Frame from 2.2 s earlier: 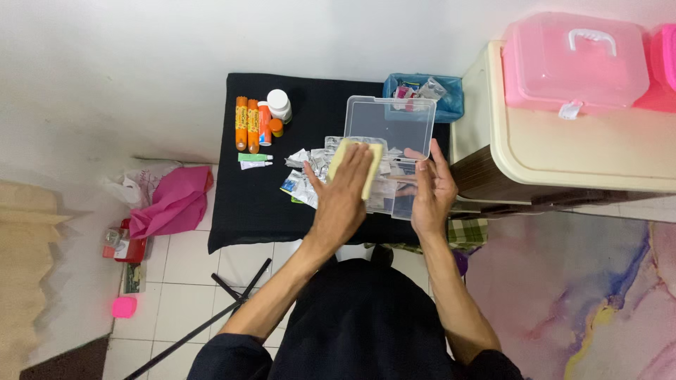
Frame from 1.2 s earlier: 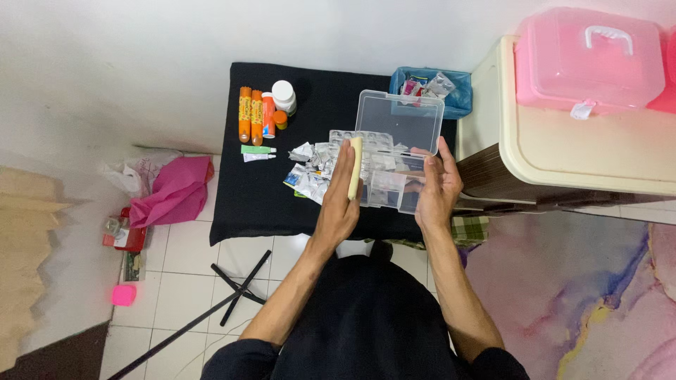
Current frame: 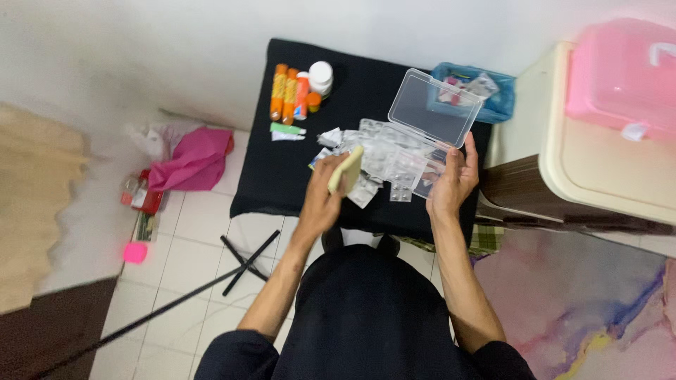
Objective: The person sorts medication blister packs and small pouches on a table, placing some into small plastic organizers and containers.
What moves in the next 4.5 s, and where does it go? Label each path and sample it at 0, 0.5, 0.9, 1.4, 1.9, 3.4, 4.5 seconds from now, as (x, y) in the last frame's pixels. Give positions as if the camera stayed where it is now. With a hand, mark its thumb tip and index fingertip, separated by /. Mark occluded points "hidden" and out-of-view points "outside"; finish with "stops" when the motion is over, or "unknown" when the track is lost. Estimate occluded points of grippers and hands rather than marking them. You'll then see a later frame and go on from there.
yellow cloth: (346, 170) (295, 178) (294, 155) (289, 169) (276, 172) stops
clear plastic organizer box: (423, 139) (385, 146) (385, 149) (397, 144) (396, 125) (397, 78) (393, 77)
left hand: (338, 181)/(349, 151) (289, 198)/(303, 172) (281, 176)/(294, 149) (311, 203)/(300, 160) (360, 121)/(363, 110) (371, 48)/(368, 45) (367, 88)/(357, 68)
right hand: (453, 148)/(466, 129) (404, 157)/(415, 136) (403, 158)/(412, 138) (414, 146)/(428, 128) (425, 128)/(438, 110) (435, 36)/(439, 43) (406, 113)/(411, 100)

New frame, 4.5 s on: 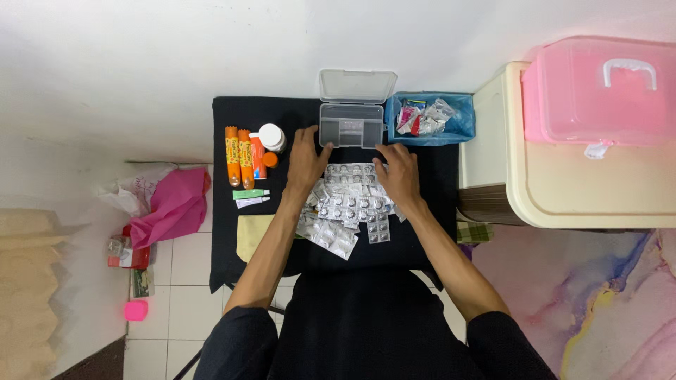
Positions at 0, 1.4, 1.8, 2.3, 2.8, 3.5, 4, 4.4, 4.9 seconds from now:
long silver blister strip: (351, 172) (351, 172) (359, 180) (364, 182) (372, 197) (456, 197) (437, 202) (433, 200) (429, 200)
left hand: (330, 143)/(316, 125) (345, 190)/(342, 181) (351, 201)/(352, 191) (384, 233)/(377, 202) (369, 209)/(353, 186) (426, 229)/(430, 202) (397, 196)/(392, 172) (362, 191)/(343, 167) (329, 206)/(313, 187)
right hand: (374, 160)/(377, 147) (363, 196)/(366, 183) (374, 194)/(366, 183) (379, 197)/(378, 180) (388, 188)/(387, 183) (469, 211)/(470, 202) (435, 218)/(440, 209) (412, 215)/(421, 197) (361, 208)/(368, 187)

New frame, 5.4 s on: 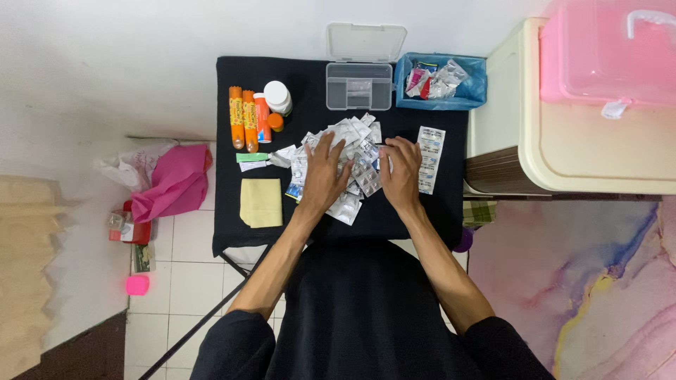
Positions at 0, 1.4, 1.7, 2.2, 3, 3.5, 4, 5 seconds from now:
long silver blister strip: hidden hidden (345, 160) (342, 155) (372, 148) (394, 174) (404, 157) (387, 148)
small silver blister pack: (369, 154) (429, 86) stops
left hand: (351, 163)/(343, 140) (358, 134)/(353, 124) (332, 174)/(329, 148) (331, 175)/(328, 138) (367, 158)/(367, 151) (379, 170)/(382, 161) (403, 161)/(404, 162) (381, 146)/(382, 139)
right hand: (380, 151)/(380, 148) (424, 90)/(432, 72) (351, 173)/(351, 147) (346, 141)/(348, 139) (380, 155)/(377, 153) (416, 171)/(419, 152) (424, 172)/(419, 169) (434, 168)/(428, 146)

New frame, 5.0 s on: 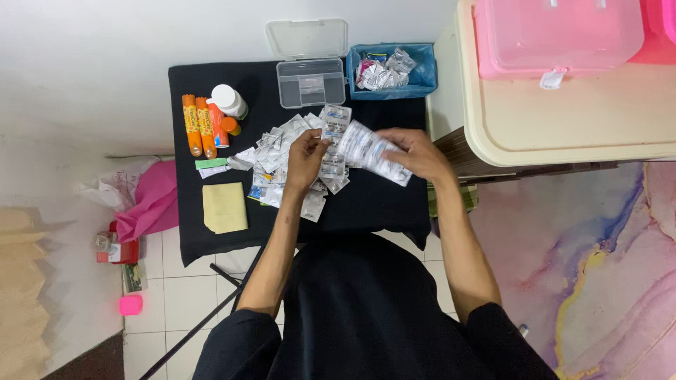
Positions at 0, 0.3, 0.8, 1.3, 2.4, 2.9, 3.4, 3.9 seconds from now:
long silver blister strip: (375, 154) (368, 163) (366, 138) (393, 150) (395, 139) (392, 144) stops
long silver blister strip: (334, 140) (345, 143) (351, 144) (391, 150) hidden hidden hidden hidden
long silver blister strip: hidden hidden hidden hidden hidden (324, 164) (318, 162) (307, 141)
left hand: (328, 140)/(328, 132) (338, 151)/(341, 141) (355, 148)/(350, 134) (380, 145)/(386, 140) (350, 149)/(345, 140) (314, 179)/(299, 158) (313, 179)/(298, 157) (296, 157)/(258, 139)
right hand: (378, 155)/(371, 134) (364, 165)/(367, 132) (374, 134)/(376, 132) (402, 138)/(400, 131) (380, 135)/(389, 120) (318, 148)/(323, 136) (314, 155)/(319, 139) (323, 132)/(325, 130)

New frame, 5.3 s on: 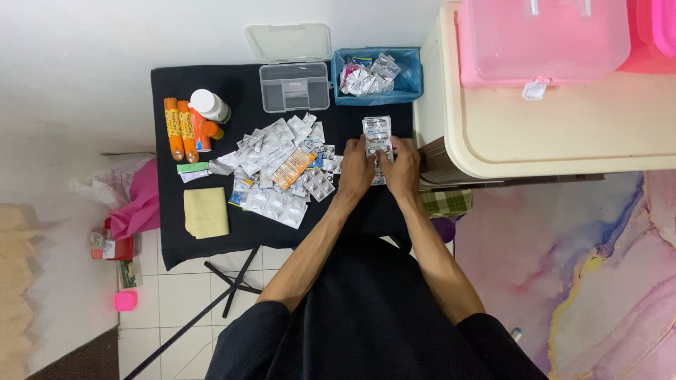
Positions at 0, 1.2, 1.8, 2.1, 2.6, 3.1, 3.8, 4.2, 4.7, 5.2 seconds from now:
small orange and white sachet: hidden (333, 162) (317, 161) (307, 147) (301, 118) (277, 83) (276, 95) stops
left hand: (371, 155)/(365, 135) (309, 174)/(303, 153) (284, 156)/(292, 163) (286, 159)/(289, 158) (272, 120)/(273, 113) (258, 89)/(254, 85) (251, 98)/(253, 85) (258, 133)/(250, 120) (257, 157)/(251, 140) (247, 131)/(249, 123)
right hand: (378, 150)/(388, 135) (328, 171)/(330, 164) (312, 161)/(310, 160) (294, 153)/(292, 153) (288, 116)/(290, 116) (264, 82)/(267, 81) (255, 86)/(256, 87) (280, 138)/(280, 133) (274, 163)/(270, 148) (275, 149)/(277, 136)

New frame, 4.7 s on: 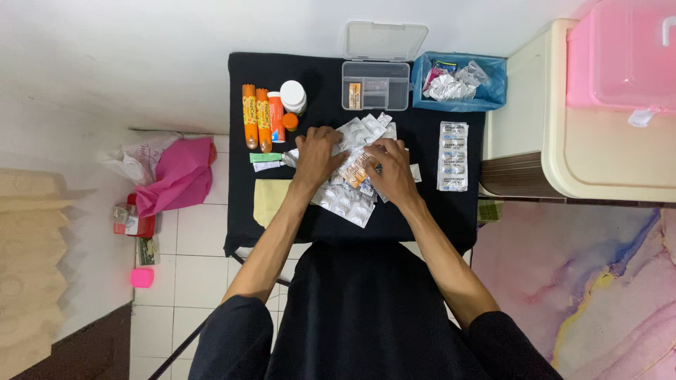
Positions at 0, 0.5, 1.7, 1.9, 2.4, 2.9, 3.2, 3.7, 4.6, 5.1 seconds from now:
long silver blister strip: hidden (359, 119) (466, 159) (464, 158) (461, 155) (461, 155) (461, 155) (461, 155) hidden hidden
long silver blister strip: hidden hidden (346, 158) (346, 158) (346, 158) (352, 149) (359, 147) (381, 147) (461, 155) (460, 154)
left hand: (346, 156)/(341, 137) (350, 130)/(351, 122) (466, 163)/(460, 150) (463, 164)/(456, 151) (420, 163)/(420, 149) (352, 172)/(349, 155) (346, 150)/(345, 146) (377, 157)/(377, 155) (460, 169)/(454, 149) (465, 167)/(454, 148)
right hand: (365, 165)/(364, 149) (376, 151)/(380, 139) (477, 165)/(491, 147) (474, 164)/(491, 146) (449, 164)/(458, 146) (372, 159)/(366, 154) (378, 145)/(380, 128) (387, 159)/(384, 156) (474, 166)/(497, 146) (476, 164)/(490, 143)

